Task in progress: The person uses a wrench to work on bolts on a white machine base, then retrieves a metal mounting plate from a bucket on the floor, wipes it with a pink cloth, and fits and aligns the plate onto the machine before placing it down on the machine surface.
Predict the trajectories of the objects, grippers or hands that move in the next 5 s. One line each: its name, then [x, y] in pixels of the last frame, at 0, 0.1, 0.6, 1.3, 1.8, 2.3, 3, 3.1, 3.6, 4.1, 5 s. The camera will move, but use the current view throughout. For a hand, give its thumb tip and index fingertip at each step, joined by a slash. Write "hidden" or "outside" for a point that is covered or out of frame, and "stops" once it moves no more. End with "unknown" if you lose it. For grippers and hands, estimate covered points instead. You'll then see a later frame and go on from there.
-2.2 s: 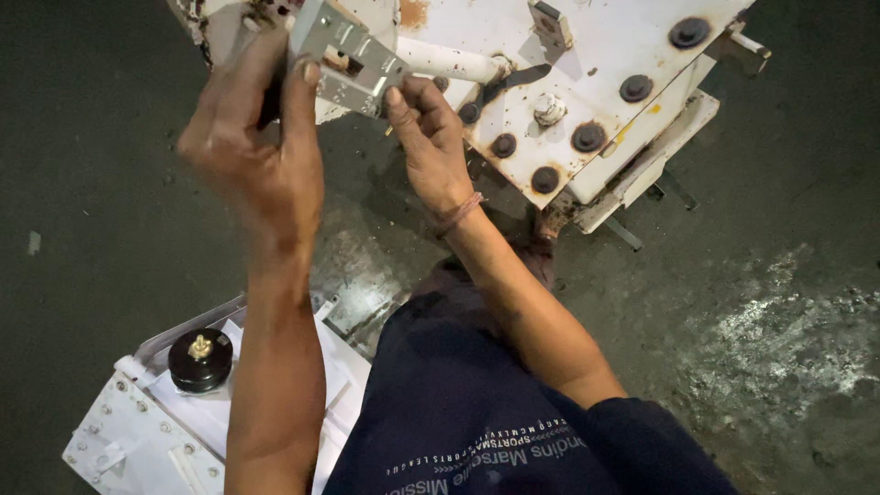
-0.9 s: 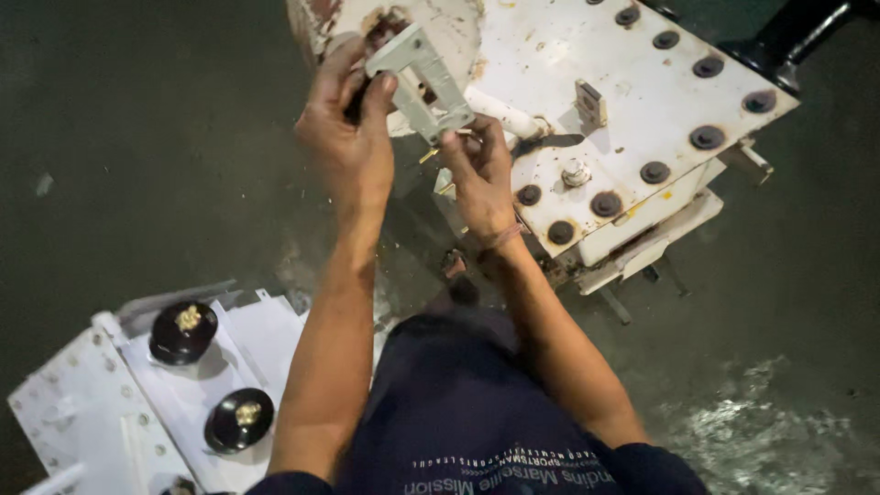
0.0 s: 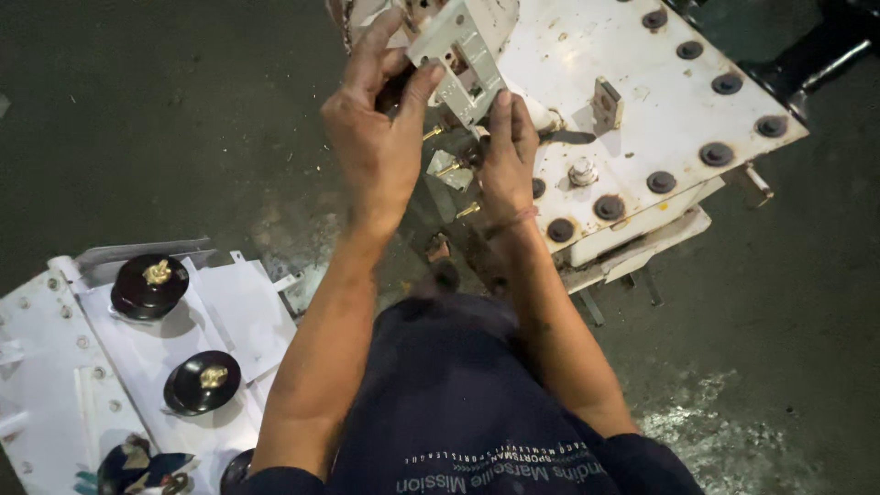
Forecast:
slotted metal mounting plate: [458, 63] [454, 66] [460, 61] [485, 125] [510, 136] [521, 131] [546, 146] [547, 141] [556, 164] [576, 197] [532, 145]
left hand: [432, 68]/[390, 9] [429, 63]/[392, 7] [430, 39]/[418, 32] [470, 139]/[463, 104] [482, 202]/[496, 176] [497, 190]/[504, 163] [501, 190]/[502, 154] [498, 182]/[498, 144] [510, 174]/[503, 142] [501, 216]/[520, 183] [462, 84]/[435, 29]
right hand: [506, 99]/[474, 96] [497, 98]/[469, 94] [503, 94]/[479, 101] [505, 136]/[485, 125] [558, 107]/[520, 86] [571, 105]/[532, 86] [594, 174]/[562, 166] [582, 173]/[558, 161] [580, 204]/[570, 185] [583, 266]/[573, 247] [556, 207]/[568, 183]

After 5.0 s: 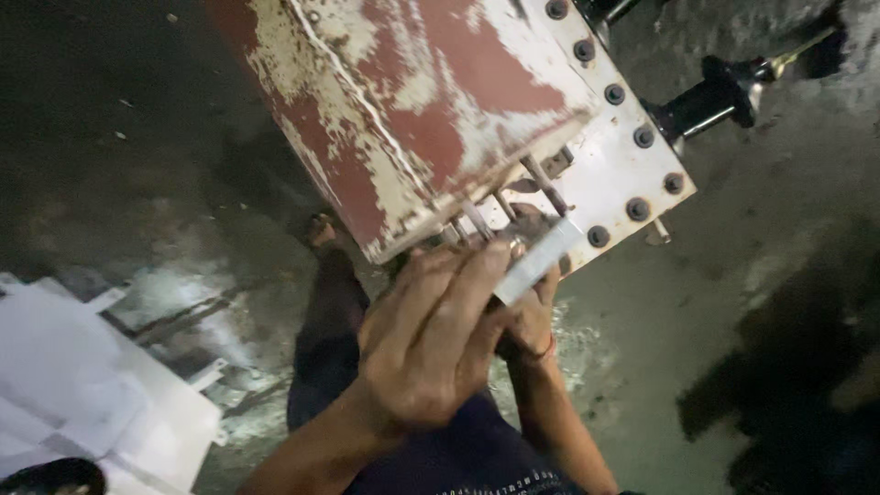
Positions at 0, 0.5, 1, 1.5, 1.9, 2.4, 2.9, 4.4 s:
slotted metal mounting plate: [523, 256] [460, 196] [458, 278] [446, 283] [443, 271] [412, 262] [377, 178] [380, 179]
left hand: [522, 286]/[501, 236] [461, 221]/[447, 187] [420, 301]/[411, 271] [442, 334]/[428, 301] [437, 326]/[428, 301] [395, 293]/[377, 256] [375, 228]/[367, 187] [373, 213]/[360, 168]
right hand: [509, 269]/[513, 237] [473, 221]/[467, 185] [508, 289]/[488, 265] [523, 280]/[485, 263] [483, 312]/[463, 295] [458, 269]/[440, 252] [408, 185]/[393, 153] [391, 209]/[382, 174]

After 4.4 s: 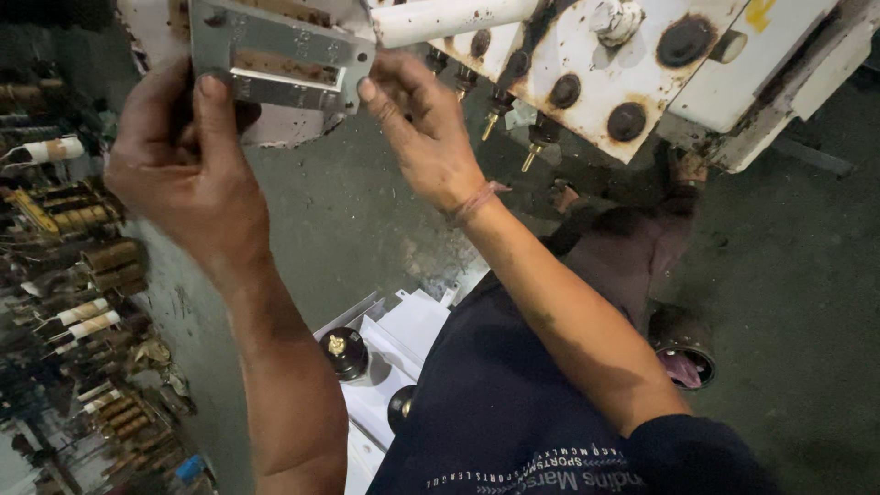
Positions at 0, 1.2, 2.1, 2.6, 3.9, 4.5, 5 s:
slotted metal mounting plate: [282, 62] [280, 63] [321, 48] [330, 36] [348, 38] [369, 22] [292, 55]
left hand: [208, 77]/[193, 55] [213, 86]/[206, 61] [239, 69]/[234, 36] [253, 71]/[239, 39] [264, 72]/[234, 54] [290, 71]/[259, 36] [219, 83]/[212, 57]
right hand: [365, 88]/[362, 67] [368, 72]/[357, 79] [398, 62]/[381, 70] [413, 62]/[393, 57] [434, 49]/[433, 60] [450, 47]/[448, 42] [375, 76]/[381, 75]

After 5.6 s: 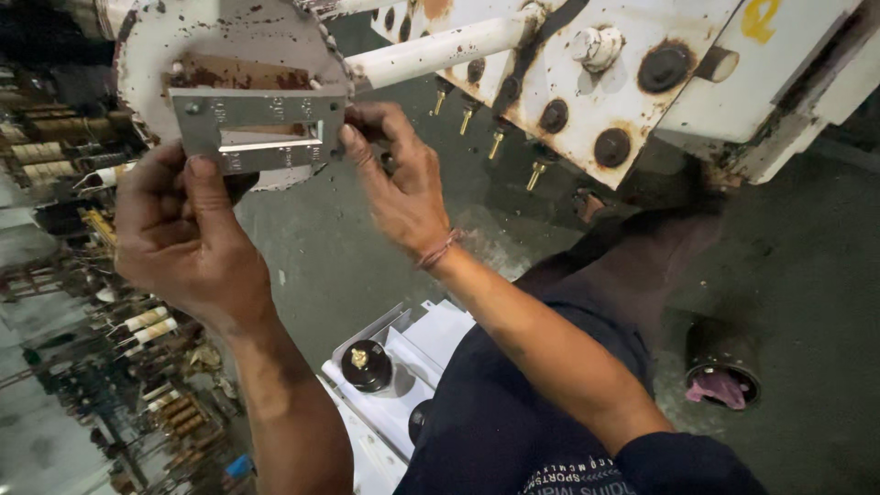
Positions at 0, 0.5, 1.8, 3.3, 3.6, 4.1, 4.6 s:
slotted metal mounting plate: [261, 129] [258, 117] [246, 128] [277, 119] [403, 158] [631, 203] [674, 304]
left hand: [195, 152]/[190, 145] [197, 141]/[182, 117] [192, 137]/[173, 104] [225, 138]/[197, 105] [353, 191]/[334, 155] [539, 237]/[553, 192] [653, 299]/[604, 280]
right hand: [345, 131]/[352, 114] [341, 124]/[344, 108] [324, 136]/[331, 118] [354, 133]/[350, 119] [452, 171]/[453, 148] [670, 228]/[666, 158] [717, 344]/[653, 290]

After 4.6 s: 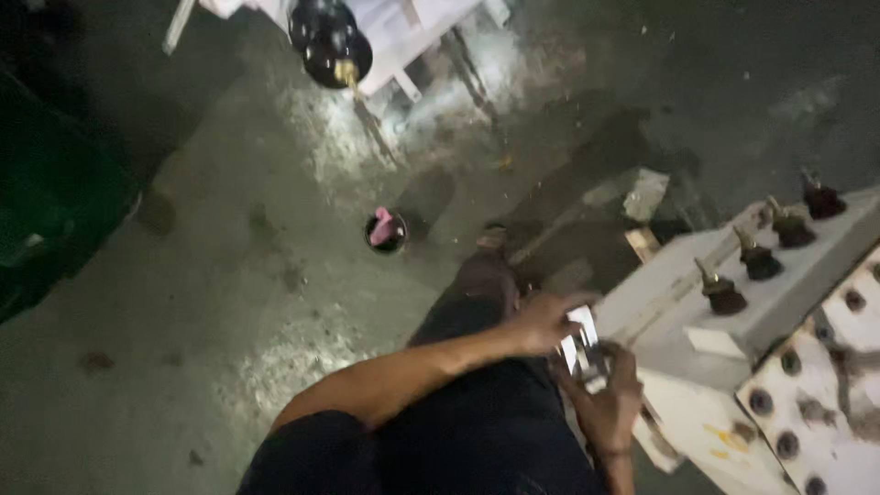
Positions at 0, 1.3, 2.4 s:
slotted metal mounting plate: [583, 348] [556, 456] [816, 451]
left hand: [584, 331]/[603, 300] [503, 335]/[513, 321] [489, 299]/[487, 287]
right hand: [557, 366]/[604, 346] [531, 463]/[567, 474] [793, 463]/outside

